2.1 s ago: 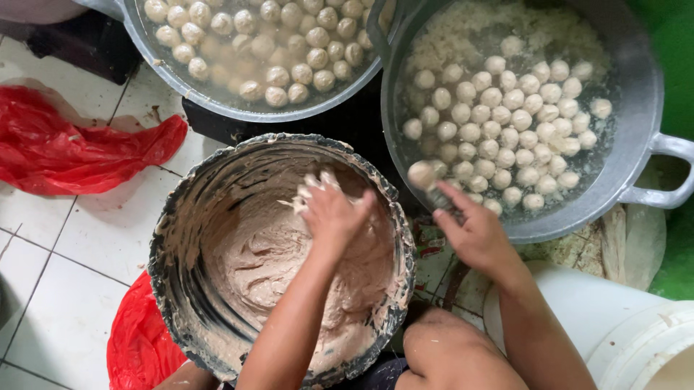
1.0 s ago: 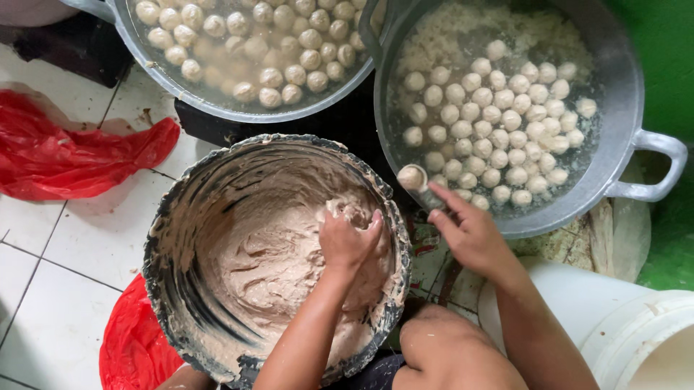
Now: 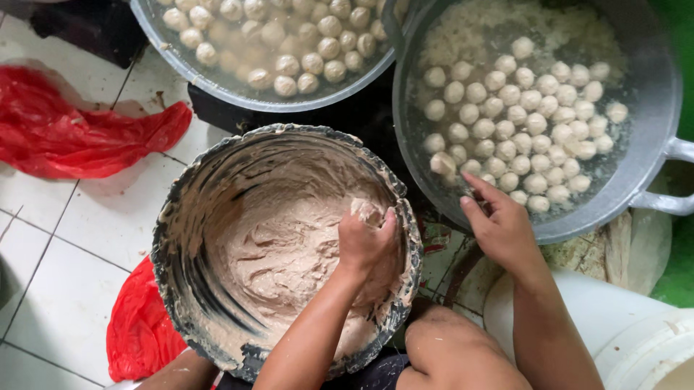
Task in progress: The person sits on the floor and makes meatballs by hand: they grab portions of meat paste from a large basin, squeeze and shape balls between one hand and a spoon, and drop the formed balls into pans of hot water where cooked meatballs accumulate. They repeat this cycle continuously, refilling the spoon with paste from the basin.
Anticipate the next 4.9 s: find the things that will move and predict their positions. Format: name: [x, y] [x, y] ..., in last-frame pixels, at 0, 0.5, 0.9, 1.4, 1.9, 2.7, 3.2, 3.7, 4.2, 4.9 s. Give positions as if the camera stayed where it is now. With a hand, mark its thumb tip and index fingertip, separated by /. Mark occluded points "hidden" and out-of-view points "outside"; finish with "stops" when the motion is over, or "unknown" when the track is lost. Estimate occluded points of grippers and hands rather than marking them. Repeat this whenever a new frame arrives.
small metal spoon: [458, 180] [403, 226] [452, 172] [403, 227] [455, 181] [450, 181] [402, 230] [457, 172] [404, 224] [426, 207]
handful of meat paste: [367, 212] [356, 199] [365, 208] [372, 210] [366, 207] [366, 210] [371, 213] [349, 196] [371, 209] [370, 212]
left hand: [393, 211]/[381, 215] [386, 216]/[363, 208] [387, 207]/[369, 211] [395, 207]/[389, 213] [389, 207]/[380, 213] [391, 211]/[379, 210] [395, 217]/[391, 218] [379, 186]/[364, 203] [394, 212]/[384, 215] [393, 208]/[384, 215]
right hand: [458, 207]/[458, 179] [422, 240]/[406, 220] [459, 186]/[464, 163] [420, 239]/[412, 223] [460, 203]/[459, 182] [459, 204]/[457, 175] [417, 244]/[404, 220] [467, 189]/[470, 165] [421, 238]/[414, 220] [441, 223]/[433, 202]

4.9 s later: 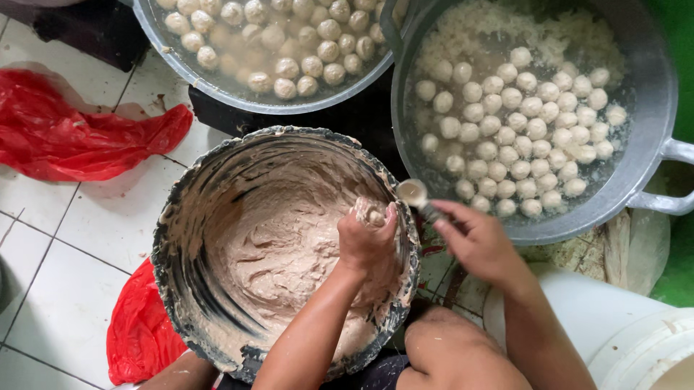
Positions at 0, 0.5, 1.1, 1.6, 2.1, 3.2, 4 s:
small metal spoon: [425, 207] [428, 204] [401, 232] [454, 176] [419, 219] [401, 231] [402, 234]
handful of meat paste: [370, 212] [352, 210] [368, 220] [326, 228] [371, 211] stops
left hand: [393, 208]/[383, 216] [389, 213]/[372, 216] [389, 217]/[390, 218] [342, 217]/[320, 211] [397, 209]/[385, 213] [394, 217]/[386, 217] [393, 214]/[388, 219]
right hand: [440, 223]/[432, 202] [440, 225]/[433, 200] [416, 248]/[403, 226] [461, 195]/[461, 168] [436, 235]/[426, 219] [419, 246]/[406, 229] [419, 247]/[406, 229]

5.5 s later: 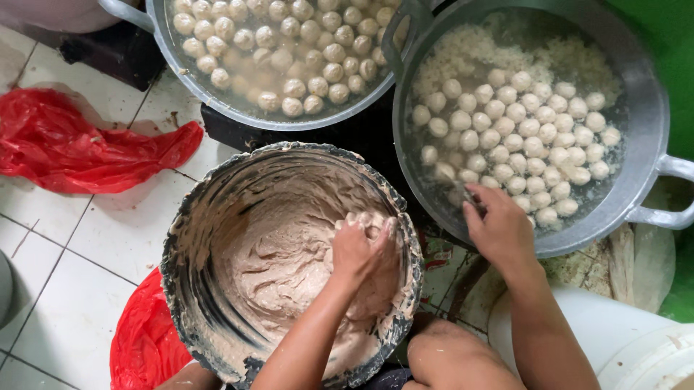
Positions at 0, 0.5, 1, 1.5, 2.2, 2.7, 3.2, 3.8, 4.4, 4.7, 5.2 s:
small metal spoon: [459, 186] [408, 239] [452, 199] [408, 242] [413, 237] [449, 199] [432, 225] [437, 213] [409, 246] [454, 200] [405, 246]
handful of meat paste: [365, 224] [375, 225] [370, 224] [376, 224] [372, 229] [307, 208] [372, 225] [355, 225] [379, 227] [366, 230] [372, 231]
left hand: [390, 220]/[375, 218] [396, 227]/[387, 229] [394, 225]/[383, 230] [398, 230]/[391, 230] [398, 227]/[389, 232] [359, 203]/[315, 202] [397, 225]/[387, 227] [394, 227]/[379, 230] [400, 234]/[396, 231] [394, 229]/[382, 231] [399, 235]/[389, 228]
right hand: [468, 204]/[470, 185] [428, 256]/[419, 241] [463, 221]/[462, 200] [424, 258]/[412, 241] [432, 252]/[422, 232] [457, 218]/[457, 193] [446, 240]/[440, 226] [451, 235]/[445, 212] [428, 260]/[414, 240] [464, 225]/[462, 197] [425, 262]/[411, 240]

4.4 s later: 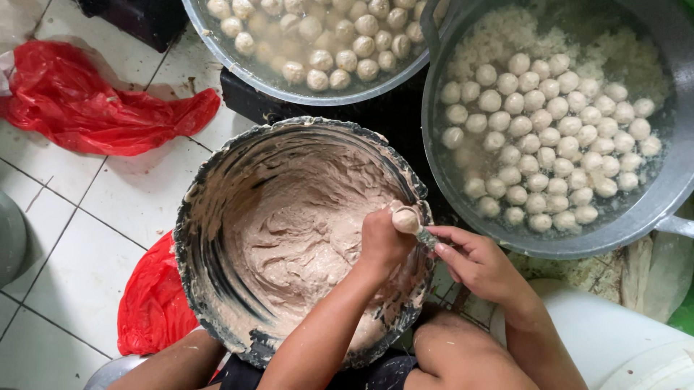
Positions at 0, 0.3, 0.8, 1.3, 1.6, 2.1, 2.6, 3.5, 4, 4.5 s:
small metal spoon: [422, 233] [473, 190] [418, 232] [498, 178] [497, 181] [472, 195] [415, 237] [414, 236] [482, 192] [419, 234]
handful of meat paste: [393, 211] [379, 213] [386, 214] [244, 248] [297, 313] [377, 205] [383, 214] [384, 216] [376, 215] [373, 202]
left hand: [414, 219]/[409, 216] [408, 215]/[396, 215] [412, 221]/[402, 213] [264, 246]/[254, 252] [308, 297]/[284, 309] [403, 206]/[389, 215] [407, 224]/[403, 222] [403, 223]/[398, 221] [404, 214]/[395, 220] [397, 224]/[384, 220]
right hand: [440, 248]/[428, 227] [481, 216]/[482, 187] [437, 250]/[424, 226] [495, 200]/[508, 175] [494, 204]/[507, 178] [478, 220]/[475, 196] [432, 255]/[420, 230] [431, 256]/[419, 232] [480, 225]/[479, 201] [436, 254]/[422, 229]

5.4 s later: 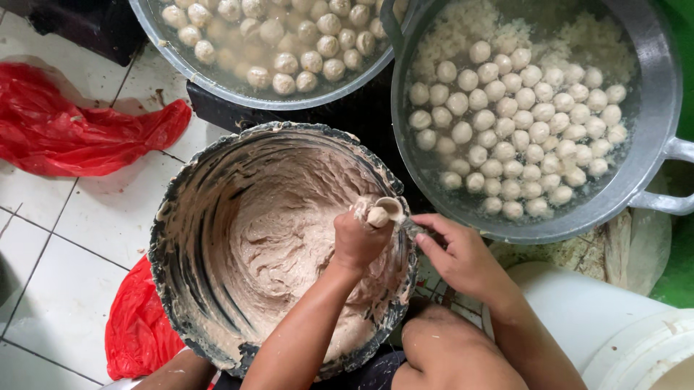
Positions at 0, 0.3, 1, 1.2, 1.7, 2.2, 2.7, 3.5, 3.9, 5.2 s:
small metal spoon: [404, 221] [409, 219] [399, 229] [409, 217] [464, 173] [402, 227] [431, 207] [438, 201] [403, 231] [426, 207]
handful of meat paste: [367, 209] [348, 201] [368, 211] [331, 189] [360, 202] [367, 203] [368, 213] [366, 216] [372, 211] [354, 208]
left hand: [390, 213]/[386, 207] [388, 213]/[371, 214] [389, 218]/[389, 215] [364, 200]/[349, 184] [381, 201]/[373, 205] [387, 212]/[380, 207] [390, 209]/[383, 217] [390, 211]/[383, 214] [393, 220]/[387, 218] [387, 210]/[365, 214]
right hand: [420, 239]/[415, 220] [426, 234]/[416, 218] [413, 244]/[403, 226] [425, 233]/[416, 214] [465, 195]/[469, 179] [418, 243]/[408, 224] [444, 224]/[435, 203] [449, 219]/[440, 197] [419, 246]/[406, 225] [438, 225]/[430, 201]

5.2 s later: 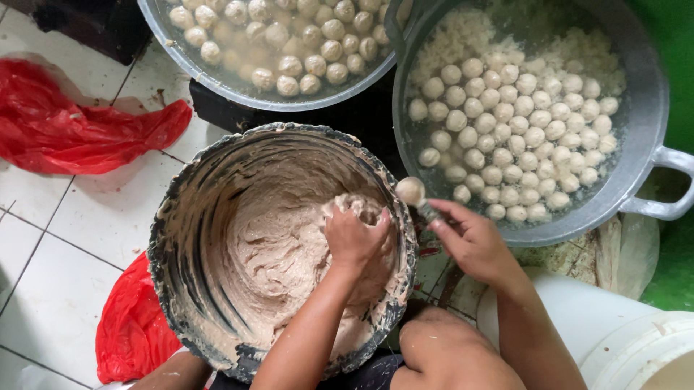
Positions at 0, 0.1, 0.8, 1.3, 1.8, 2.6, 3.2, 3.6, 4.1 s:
small metal spoon: [424, 207] [439, 194] [406, 229] [440, 203] [401, 233] [444, 196] [429, 204] [409, 223] [445, 192]
handful of meat paste: [352, 208] [361, 209] [353, 210] [368, 220] [338, 218] [370, 209] [349, 205] [369, 213] [362, 214]
left hand: [385, 211]/[364, 214] [387, 212]/[372, 214] [393, 218]/[378, 215] [391, 215]/[384, 221] [371, 222]/[360, 220] [396, 208]/[386, 214] [389, 208]/[371, 216] [393, 212]/[385, 218] [388, 214]/[374, 217]
right hand: [435, 225]/[428, 202] [450, 214]/[446, 190] [421, 244]/[410, 224] [450, 222]/[441, 201] [418, 248]/[404, 229] [449, 213]/[446, 202] [442, 226]/[435, 202] [423, 239]/[415, 213] [454, 217]/[451, 189]

